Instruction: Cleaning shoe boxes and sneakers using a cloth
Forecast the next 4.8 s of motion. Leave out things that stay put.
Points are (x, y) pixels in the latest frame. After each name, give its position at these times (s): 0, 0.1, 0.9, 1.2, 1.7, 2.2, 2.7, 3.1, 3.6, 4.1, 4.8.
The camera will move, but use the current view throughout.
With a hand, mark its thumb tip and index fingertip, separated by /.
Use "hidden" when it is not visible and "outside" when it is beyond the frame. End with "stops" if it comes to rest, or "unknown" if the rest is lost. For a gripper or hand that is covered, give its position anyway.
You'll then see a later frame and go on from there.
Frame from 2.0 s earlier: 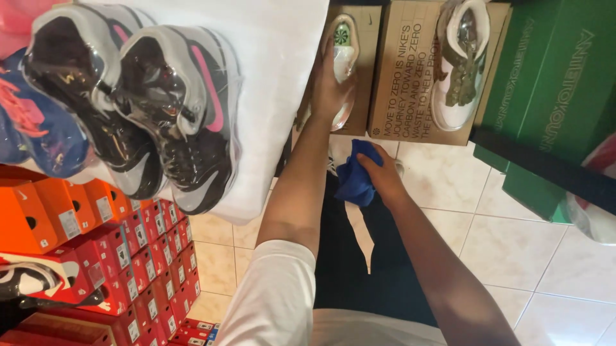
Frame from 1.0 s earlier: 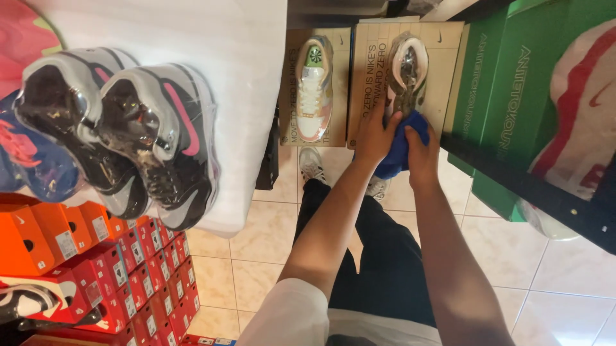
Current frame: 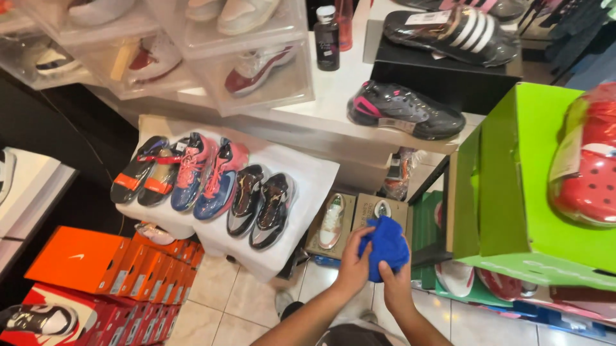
blue cloth: (386, 247) (378, 249) (283, 239) (280, 231) (300, 229) (320, 248) (234, 198) (258, 176) (233, 210) (231, 180) (228, 162)
black and grey sneaker with pink swoosh: (272, 210) (272, 210) (279, 204) (282, 206) (287, 187) (288, 225) (250, 206) (233, 184) (248, 168) (245, 167) (233, 172)
left hand: (372, 245)/(374, 230) (366, 247)/(371, 234) (273, 229)/(265, 208) (273, 231)/(265, 211) (273, 221)/(263, 194) (262, 199)/(276, 193) (224, 190)/(242, 187) (194, 167)/(219, 153) (212, 178)/(227, 154) (226, 185)/(217, 157) (222, 189)/(215, 152)
right hand: (382, 262)/(399, 237) (376, 261)/(384, 244) (285, 229)/(298, 229) (278, 218)/(291, 220) (306, 223)/(307, 217) (312, 255)/(328, 239) (218, 217)/(252, 185) (244, 188)/(267, 170) (227, 233)/(226, 206) (222, 196)/(233, 174) (222, 166)/(238, 129)

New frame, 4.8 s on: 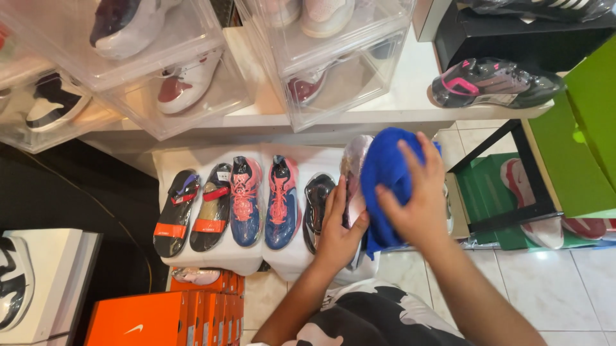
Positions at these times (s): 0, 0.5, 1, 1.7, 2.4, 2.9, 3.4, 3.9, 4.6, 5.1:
blue cloth: (390, 185) (408, 211) (386, 204) (386, 231) (372, 205) (390, 194) (379, 232) (409, 234) (405, 219) (395, 277)
black and grey sneaker with pink swoosh: (360, 192) (372, 200) (353, 189) (355, 196) (351, 214) (354, 218) (346, 196) (363, 206) (370, 214) (350, 202)
left hand: (370, 214)/(344, 176) (373, 222)/(355, 183) (338, 202)/(337, 180) (332, 209)/(338, 188) (336, 200)/(354, 188) (341, 218)/(345, 196) (313, 205)/(337, 187) (337, 212)/(348, 199) (348, 204)/(345, 185) (331, 192)/(323, 179)
right hand: (376, 191)/(398, 145) (423, 182)/(426, 157) (368, 231)/(389, 192) (368, 241)/(409, 206) (372, 188)/(379, 149) (399, 175)/(399, 139) (391, 196)/(401, 172) (382, 197)/(381, 185) (376, 198)/(371, 186) (388, 253)/(378, 239)

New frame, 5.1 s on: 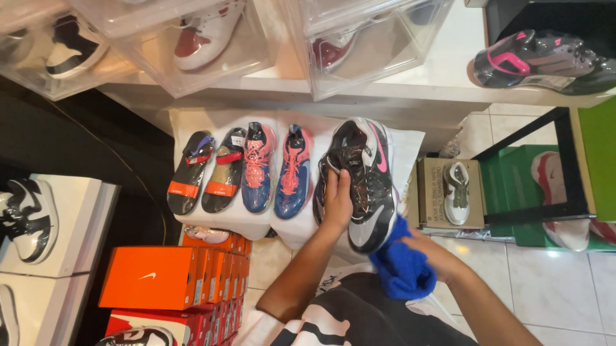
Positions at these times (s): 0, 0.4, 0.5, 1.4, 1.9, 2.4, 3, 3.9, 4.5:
blue cloth: (402, 263) (404, 224) (398, 221) (371, 191) (365, 185) (373, 181) (376, 204) (410, 171) (412, 180)
black and grey sneaker with pink swoosh: (366, 185) (380, 189) (384, 189) (357, 173) stops
black and grey sneaker with pink swoosh: (321, 192) (321, 192) (321, 192) (332, 179) (315, 182) (318, 181) (345, 168) (396, 193) (389, 200)
left hand: (346, 172)/(339, 157) (379, 182)/(363, 164) (382, 185)/(366, 166) (344, 193)/(319, 179) (332, 194)/(310, 183) (312, 182)/(329, 179) (332, 173)/(337, 157) (364, 196)/(364, 170) (365, 197)/(368, 174)
right hand: (398, 239)/(389, 224) (411, 216)/(417, 205) (405, 212)/(412, 201) (379, 186)/(388, 171) (369, 184)/(377, 169) (369, 180)/(375, 163) (362, 215)/(392, 175) (404, 166)/(410, 132) (410, 161)/(416, 134)

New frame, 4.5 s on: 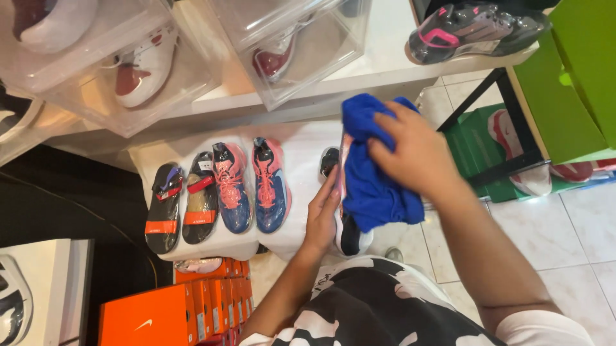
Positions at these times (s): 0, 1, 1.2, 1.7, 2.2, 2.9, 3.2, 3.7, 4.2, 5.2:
blue cloth: (378, 165) (335, 184) (370, 184) (360, 209) (383, 203) (355, 202) (377, 169) (393, 183) (390, 215) (343, 228)
black and grey sneaker with pink swoosh: (352, 192) (336, 159) (334, 169) (329, 163) (339, 179) (324, 160) (329, 170) (353, 170) (342, 186) (294, 175)
left hand: (339, 192)/(337, 168) (323, 188)/(315, 161) (315, 191)/(306, 168) (302, 185)/(298, 161) (310, 181)/(314, 159) (319, 195)/(302, 166) (319, 201)/(300, 172) (324, 185)/(317, 160) (310, 197)/(339, 189) (262, 186)/(286, 165)
right hand: (372, 147)/(372, 120) (324, 199)/(315, 161) (343, 193)/(349, 153) (354, 209)/(366, 178) (356, 175)/(362, 151) (333, 217)/(358, 161) (344, 183)/(363, 126) (363, 212)/(370, 161) (361, 226)/(358, 181) (339, 251)/(329, 185)

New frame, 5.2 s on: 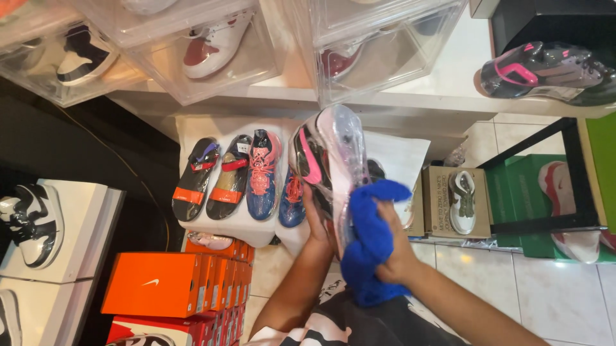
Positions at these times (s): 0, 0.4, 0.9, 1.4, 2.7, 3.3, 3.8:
blue cloth: (371, 242) (386, 229) (384, 234) (363, 224) (325, 192) (381, 212) (338, 230)
black and grey sneaker with pink swoosh: (330, 178) (347, 185) (336, 190) (338, 193) hidden hidden hidden
blue and pink sneaker: (292, 192) (292, 192) (292, 192) (292, 192) (316, 229) (334, 189) (308, 162)
left hand: (297, 180)/(322, 166) (350, 189)/(325, 168) (355, 192)/(318, 172) (331, 187)/(320, 177) (291, 201)/(318, 199) (313, 193)/(330, 179) (294, 179)/(293, 161)
right hand: (361, 264)/(366, 196) (379, 211)/(376, 216) (385, 220)/(386, 215) (369, 208)/(370, 200) (318, 216)/(335, 158) (374, 232)/(372, 214) (342, 263)/(331, 228)

